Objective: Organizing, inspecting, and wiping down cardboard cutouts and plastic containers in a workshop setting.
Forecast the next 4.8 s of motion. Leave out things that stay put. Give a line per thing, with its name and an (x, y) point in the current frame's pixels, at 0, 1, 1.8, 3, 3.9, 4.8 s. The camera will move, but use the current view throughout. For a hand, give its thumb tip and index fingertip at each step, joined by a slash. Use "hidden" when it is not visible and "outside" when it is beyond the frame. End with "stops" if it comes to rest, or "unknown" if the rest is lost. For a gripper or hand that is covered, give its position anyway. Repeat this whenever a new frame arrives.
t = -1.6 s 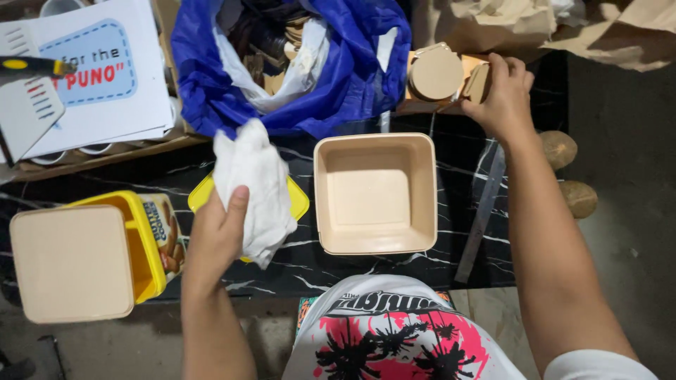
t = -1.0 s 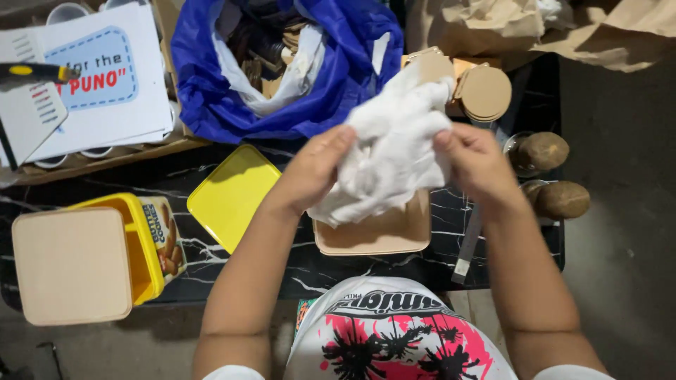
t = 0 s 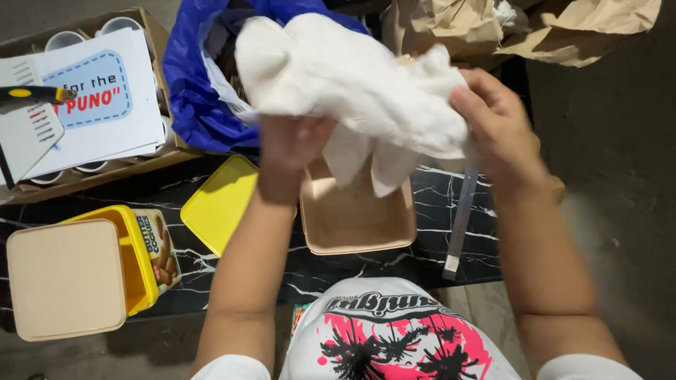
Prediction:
white cloth: (354, 90) (378, 125) (312, 96) (362, 137) (374, 169) (362, 216)
beige plastic container: (357, 203) (357, 203) (357, 203) (357, 203) (376, 192) (377, 182)
left hand: (281, 98)/(335, 76) (335, 115)/(341, 120) (181, 82)/(170, 50) (320, 151)/(265, 68) (326, 183)/(306, 162) (327, 188)/(320, 159)
right hand: (449, 102)/(437, 89) (443, 82)/(412, 94) (458, 45)/(452, 58) (397, 97)/(375, 77) (359, 200)/(365, 162) (344, 204)/(340, 203)

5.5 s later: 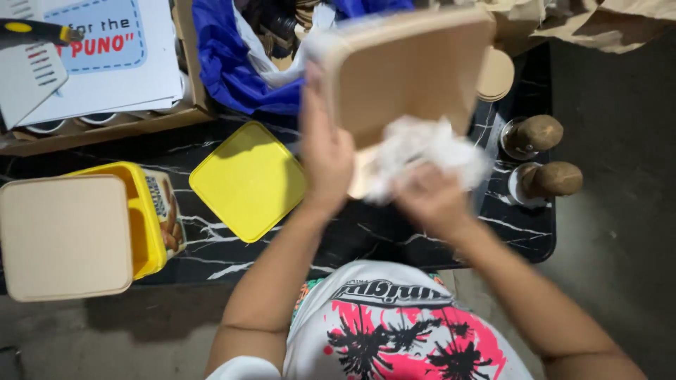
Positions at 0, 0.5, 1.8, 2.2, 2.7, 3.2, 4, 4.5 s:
white cloth: (425, 153) (427, 137) (477, 171) (468, 184) (414, 199) (552, 169) (566, 171) (503, 170)
beige plastic container: (407, 97) (351, 91) (394, 116) (426, 123) (379, 130) (453, 192) (442, 191) (442, 191)
left hand: (339, 132)/(322, 74) (303, 117)/(277, 69) (351, 154)/(355, 98) (385, 177)/(404, 129) (321, 168)/(307, 124) (407, 179)/(392, 157) (449, 72)/(420, 41) (432, 62)/(411, 45)
right hand: (410, 194)/(399, 180) (425, 173)/(417, 156) (420, 173)/(418, 156) (386, 157)/(395, 125) (431, 225)/(424, 204) (603, 174)/(579, 145) (626, 176)/(594, 145) (557, 164)/(524, 142)

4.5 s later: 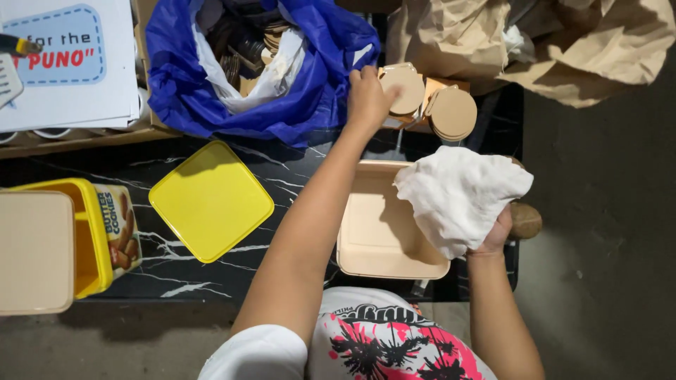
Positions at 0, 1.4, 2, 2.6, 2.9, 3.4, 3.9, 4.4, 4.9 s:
white cloth: (461, 196) (336, 129) (295, 147) (312, 141) (324, 129) (310, 163) (325, 138) (303, 172) (312, 184)
round cardboard cutout with tab: (402, 90) hidden (237, 181) (231, 180) (227, 179) (218, 185) (214, 188) (209, 190) (227, 177)
left hand: (396, 86)/(376, 68) (332, 156)/(335, 141) (275, 162)/(283, 158) (280, 149)/(313, 144) (295, 164)/(317, 148) (274, 141)/(277, 148) (284, 158)/(289, 135) (257, 146)/(268, 141) (253, 149)/(267, 147)
right hand: (509, 194)/(481, 170) (335, 168)/(345, 130) (294, 142)/(294, 133) (306, 155)/(299, 156) (327, 132)/(323, 134) (301, 145)/(301, 138) (313, 147)/(300, 165) (284, 171)/(288, 149) (297, 179)/(301, 160)

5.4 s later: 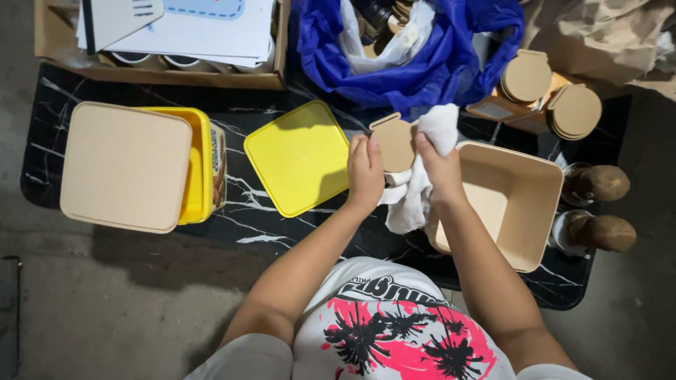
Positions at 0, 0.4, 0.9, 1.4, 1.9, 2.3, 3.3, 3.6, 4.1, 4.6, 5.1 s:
white cloth: (425, 164) (368, 129) (319, 156) (312, 176) (323, 201) (355, 164) (354, 164) (342, 167) (328, 169) (341, 174) (332, 236)
yellow square lid: (301, 158) (301, 158) (309, 163) (317, 163) (328, 168) (328, 170) (335, 179) (333, 180) (330, 180) (336, 182) (336, 182)
round cardboard cutout with tab: (393, 145) (257, 151) (273, 159) (272, 155) (303, 137) (294, 140) (305, 141) (283, 187) (286, 188) (299, 143) (316, 150)
left hand: (375, 142)/(375, 145) (234, 151)/(245, 141) (250, 159)/(265, 151) (250, 153)/(265, 143) (279, 131)/(288, 124) (270, 138)/(283, 132) (280, 137)/(292, 132) (262, 187)/(275, 173) (265, 191)/(277, 182) (277, 137)/(294, 135) (293, 143)/(300, 138)
right hand: (416, 136)/(414, 131) (359, 139)/(357, 127) (319, 174)/(320, 134) (306, 197)/(283, 169) (329, 226)/(303, 205) (355, 186)/(353, 149) (353, 181)/(352, 140) (342, 180)/(339, 144) (323, 178)/(314, 150) (341, 186)/(333, 153) (342, 248)/(311, 233)

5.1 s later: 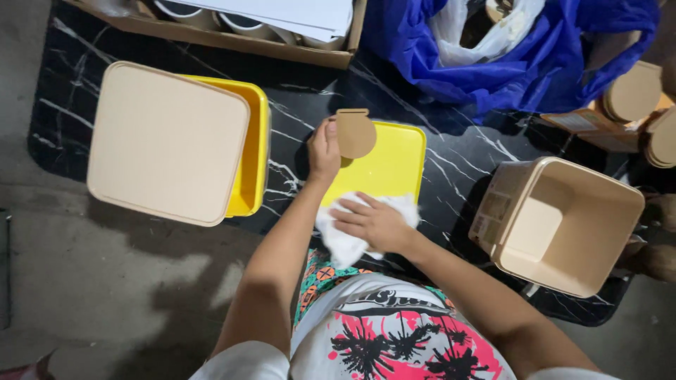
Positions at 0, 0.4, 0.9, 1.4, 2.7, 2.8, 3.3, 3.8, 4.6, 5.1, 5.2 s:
white cloth: (357, 227) (413, 183) (492, 200) (504, 202) (601, 235) (596, 235) (577, 187) (549, 116) (525, 128) (517, 161) (525, 126)
round cardboard cutout with tab: (354, 134) (357, 130) (360, 143) (338, 138) (351, 138) stops
round cardboard cutout with tab: (634, 92) (634, 92) (634, 92) (634, 92) (663, 102) (647, 110) (651, 96) (564, 147) (505, 144) (544, 172) (512, 162)
left hand: (331, 123)/(337, 118) (335, 117)/(342, 113) (344, 138)/(350, 136) (328, 129)/(322, 125) (593, 130)/(624, 67) (585, 130)/(613, 73) (554, 107)/(555, 76) (506, 168)/(515, 140) (475, 136)/(491, 120) (496, 149)/(491, 156) (513, 157)/(509, 152)
right hand: (365, 241)/(336, 221) (413, 183)/(422, 159) (529, 177)/(516, 164) (545, 174)/(516, 159) (654, 224)/(630, 199) (651, 222)/(629, 198) (619, 185)/(601, 164) (558, 104)/(546, 94) (506, 135)/(504, 122) (572, 118)/(540, 127) (540, 119)/(534, 105)

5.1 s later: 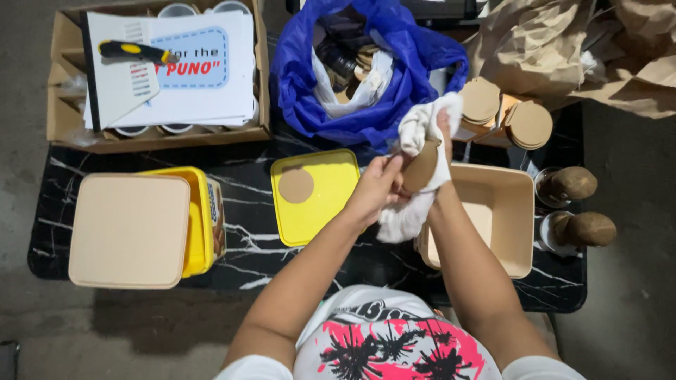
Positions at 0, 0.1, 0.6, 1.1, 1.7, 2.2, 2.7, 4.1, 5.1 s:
white cloth: (420, 164) (415, 136) (419, 145) (432, 141) (411, 146) (397, 162) (429, 158) (548, 183) (433, 110)
round cardboard cutout with tab: (420, 166) (393, 166) hidden hidden (405, 165) (366, 146) (292, 180) (298, 182) (298, 182)
left hand: (399, 160)/(402, 166) (408, 162)/(410, 159) (386, 144)/(389, 128) (400, 169)/(401, 145) (414, 183)/(388, 141) (361, 137)/(352, 132) (281, 173)/(272, 165) (460, 102)/(447, 85) (406, 141)/(404, 125)
right hand: (445, 120)/(424, 134) (420, 128)/(418, 119) (425, 148)/(408, 146) (417, 143)/(419, 143) (410, 132)/(386, 126) (381, 163)/(388, 151) (430, 144)/(433, 132) (582, 167)/(563, 153) (420, 111)/(406, 122)

